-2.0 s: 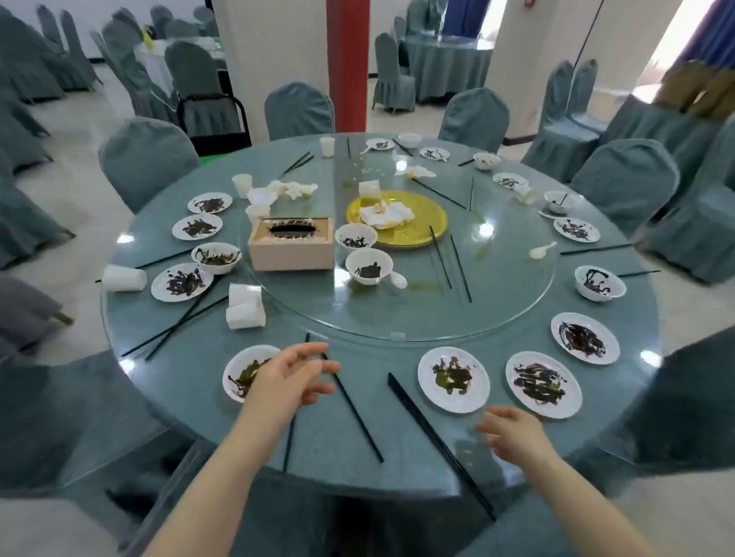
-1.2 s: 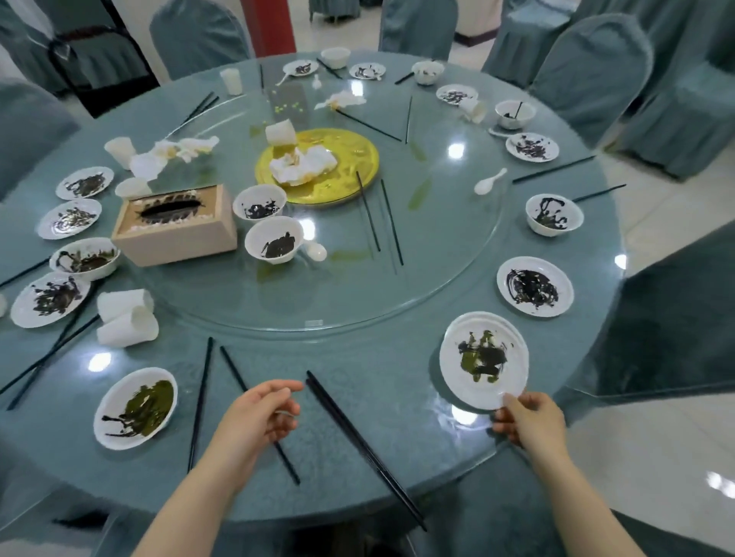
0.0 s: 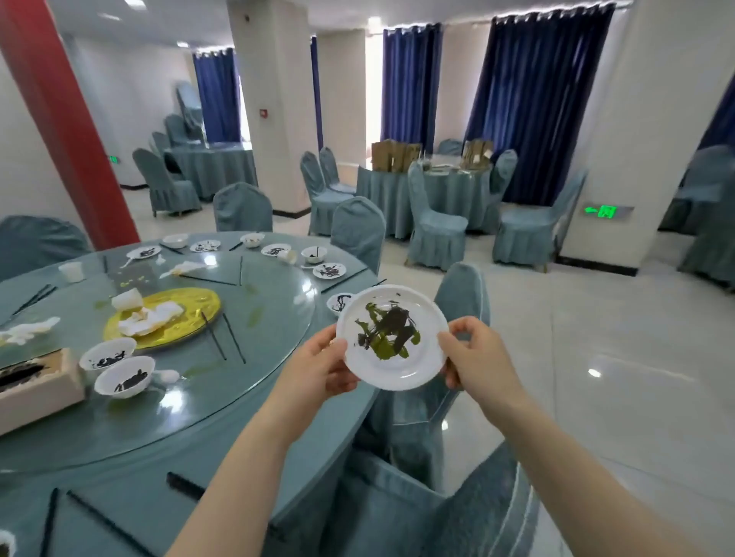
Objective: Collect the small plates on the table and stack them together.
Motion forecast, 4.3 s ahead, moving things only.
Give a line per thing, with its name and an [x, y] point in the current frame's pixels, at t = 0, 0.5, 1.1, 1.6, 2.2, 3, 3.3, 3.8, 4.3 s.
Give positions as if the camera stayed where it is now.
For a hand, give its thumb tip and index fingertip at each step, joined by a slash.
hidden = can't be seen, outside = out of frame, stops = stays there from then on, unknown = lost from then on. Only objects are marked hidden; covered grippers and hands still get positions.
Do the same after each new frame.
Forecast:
small white plate with green and dark sauce: [392, 336] [611, 325] [501, 284] [389, 270] [371, 324] [485, 315] hidden hidden hidden
small white plate with dark sauce: [348, 345] [348, 345] [348, 345] [348, 345] [349, 343] [435, 303] [464, 276] [422, 229] [379, 245]
left hand: [346, 340]/[360, 326] [585, 336]/[590, 322] [494, 289]/[498, 280] [391, 276]/[394, 268] [386, 327]/[375, 324] [511, 316]/[502, 312] [500, 267]/[491, 263] [442, 225]/[437, 219] [400, 239]/[393, 233]
right hand: [441, 331]/[441, 336] outside/[730, 344] [608, 287]/[598, 289] [448, 279]/[443, 282] [367, 329]/[373, 330] [457, 280]/[456, 282] [478, 253]/[476, 255] [435, 213]/[433, 210] [388, 232]/[388, 232]

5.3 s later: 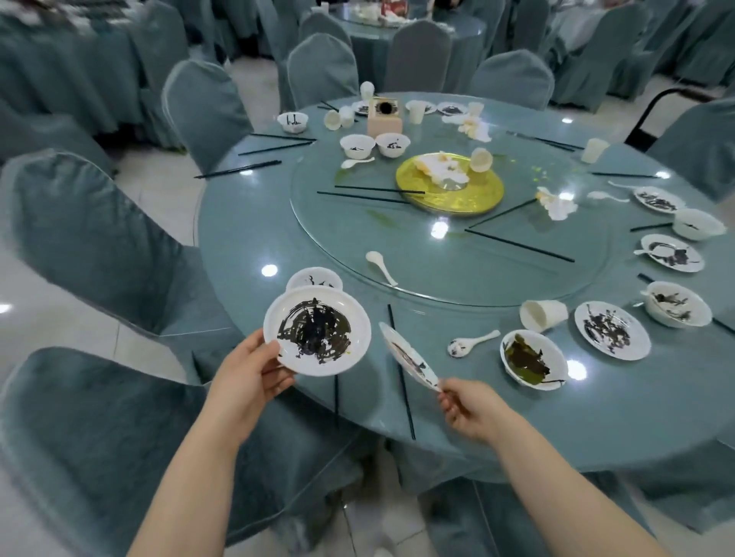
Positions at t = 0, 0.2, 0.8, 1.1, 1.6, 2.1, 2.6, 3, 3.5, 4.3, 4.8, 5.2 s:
small white plate with dark sauce: [317, 330] [308, 359] [281, 492] hidden hidden hidden hidden hidden hidden hidden hidden hidden
small white plate with dark sauce: [410, 356] [398, 372] [360, 503] [359, 530] [415, 431] [486, 315] [466, 324] [489, 339] [543, 432] hidden hidden hidden
small white plate with dark sauce and green specks: [612, 330] [612, 330] [612, 330] [612, 330] [612, 330] [612, 330] [613, 326] [647, 303] [729, 400] hidden hidden outside
left hand: [278, 343]/[290, 328] [261, 385]/[275, 367] outside/[253, 529] outside/[312, 546] [375, 448]/[377, 422] [462, 321]/[467, 313] [445, 325]/[450, 315] [463, 339]/[465, 328] [504, 436]/[502, 403] unknown
right hand: [438, 390]/[437, 393] [438, 396]/[432, 392] [426, 551]/[420, 520] outside/[422, 525] [505, 483]/[493, 459] [629, 375]/[623, 374] [625, 356]/[619, 359] [667, 337]/[674, 338] outside unknown

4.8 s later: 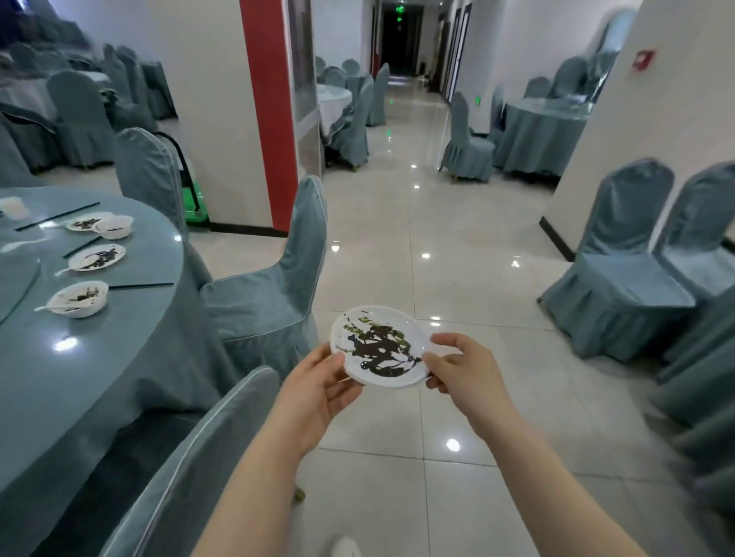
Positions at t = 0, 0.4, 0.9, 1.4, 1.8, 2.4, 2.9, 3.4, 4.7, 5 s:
small white plate with dark sauce and green specks: [380, 345] [370, 255] [301, 230] [213, 231] [123, 246] [30, 262] [23, 269] [76, 239] hidden hidden
small white plate with dark sauce: [97, 257] [97, 257] [97, 257] [97, 257] [97, 257] [97, 257] [98, 249] [109, 214] [350, 137] [335, 141]
left hand: [344, 355]/[350, 343] [343, 264]/[349, 257] [280, 238]/[283, 232] [204, 242]/[200, 235] [120, 258]/[114, 254] [28, 275]/[17, 268] [20, 281]/[7, 277] [73, 251]/[67, 244] [342, 141]/[336, 137] [330, 142]/[325, 139]
right hand: [424, 355]/[428, 338] [417, 263]/[413, 264] [344, 210]/[340, 214] [245, 213]/[242, 216] [177, 226]/[174, 230] [132, 247]/[136, 251] [124, 246]/[128, 243] [139, 208]/[141, 206] [366, 135]/[362, 130] [356, 133]/[353, 132]

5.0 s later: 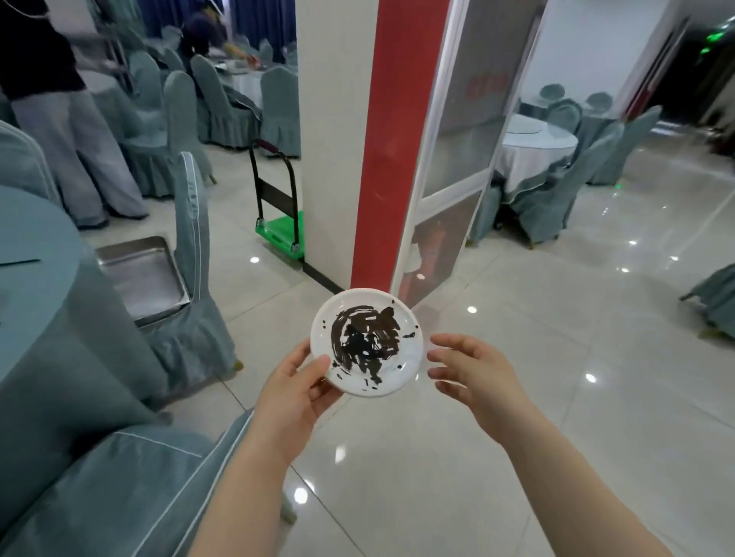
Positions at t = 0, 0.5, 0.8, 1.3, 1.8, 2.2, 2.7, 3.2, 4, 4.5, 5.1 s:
small white plate with dark sauce: [367, 342] [292, 215] [234, 163] [100, 150] outside outside outside outside outside hidden hidden
small white plate with dark sauce: outside outside outside outside outside outside outside outside outside [63, 47] [89, 33]
left hand: [329, 360]/[327, 338] [268, 223]/[263, 210] [220, 172]/[217, 158] [94, 156]/[83, 143] outside outside outside outside outside [48, 60]/[44, 55] [68, 32]/[70, 32]
right hand: [434, 351]/[431, 341] [343, 219]/[336, 213] [288, 162]/[282, 156] [152, 128]/[145, 124] [31, 121]/[21, 118] outside outside/[0, 284] outside outside [85, 45]/[85, 48] [107, 41]/[102, 36]

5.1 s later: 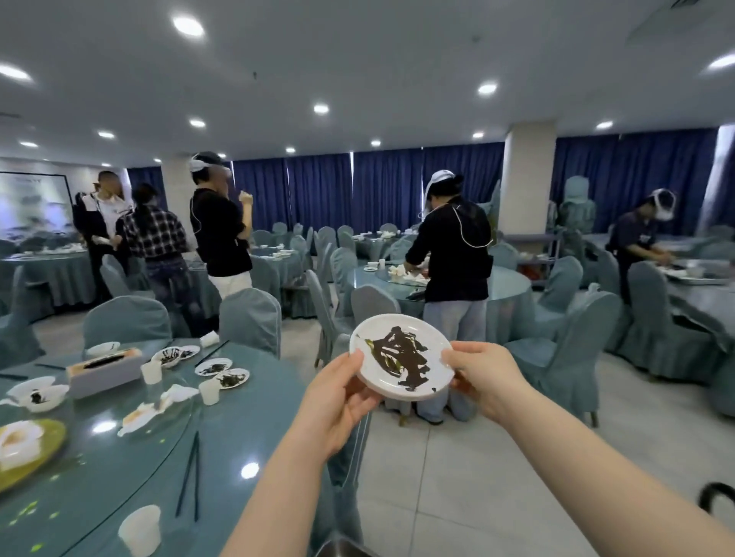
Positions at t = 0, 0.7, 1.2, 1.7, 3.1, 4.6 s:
small white plate with dark sauce: [401, 356] [448, 325] [421, 309] [383, 298] [279, 321] [267, 352]
left hand: [362, 356]/[372, 353] [417, 335]/[422, 331] [402, 319]/[404, 316] [375, 304]/[377, 302] [286, 322]/[287, 320] [280, 352]/[277, 354]
right hand: [440, 358]/[436, 349] [470, 317]/[466, 315] [443, 299]/[436, 302] [412, 286]/[408, 287] [295, 299]/[294, 301] [222, 367]/[221, 369]

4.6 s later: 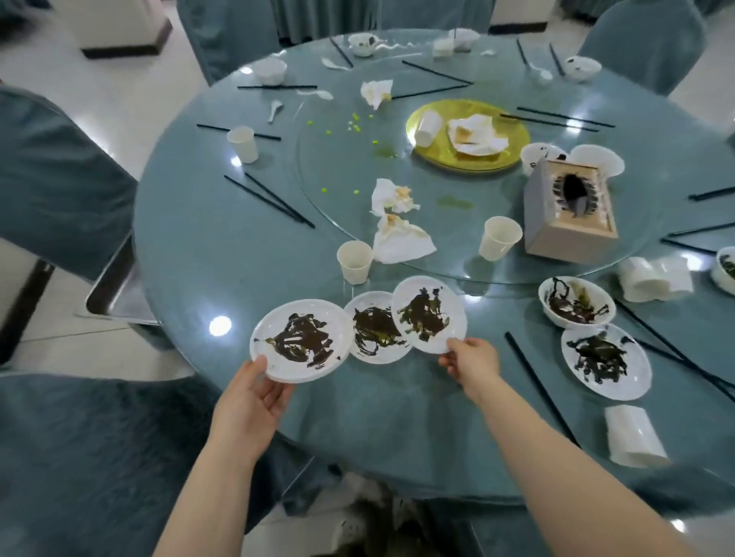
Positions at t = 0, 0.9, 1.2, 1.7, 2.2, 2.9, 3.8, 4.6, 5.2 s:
small white plate with dark sauce: [302, 340] [336, 295] hidden hidden hidden hidden hidden hidden hidden
small white plate with green and dark sauce: [428, 314] [393, 265] [437, 283] [472, 294] [442, 308] [480, 292] hidden hidden hidden
small white plate with dark scraps: [605, 361] [605, 361] [605, 361] [605, 361] [609, 351] [612, 335] [379, 255] [259, 306] [198, 248]
left hand: [267, 356]/[275, 351] [316, 303]/[320, 295] [393, 285]/[403, 281] [437, 294]/[441, 287] [408, 310]/[410, 300] [443, 294]/[446, 284] [327, 261]/[340, 254] [236, 333]/[232, 319] [181, 268]/[180, 262]
right hand: [449, 344]/[451, 344] [431, 284]/[436, 287] [475, 305]/[472, 281] [557, 335]/[548, 337] [570, 365]/[564, 356] [623, 373]/[621, 384] [401, 300]/[399, 278] [332, 305]/[319, 293] [283, 259]/[283, 244]

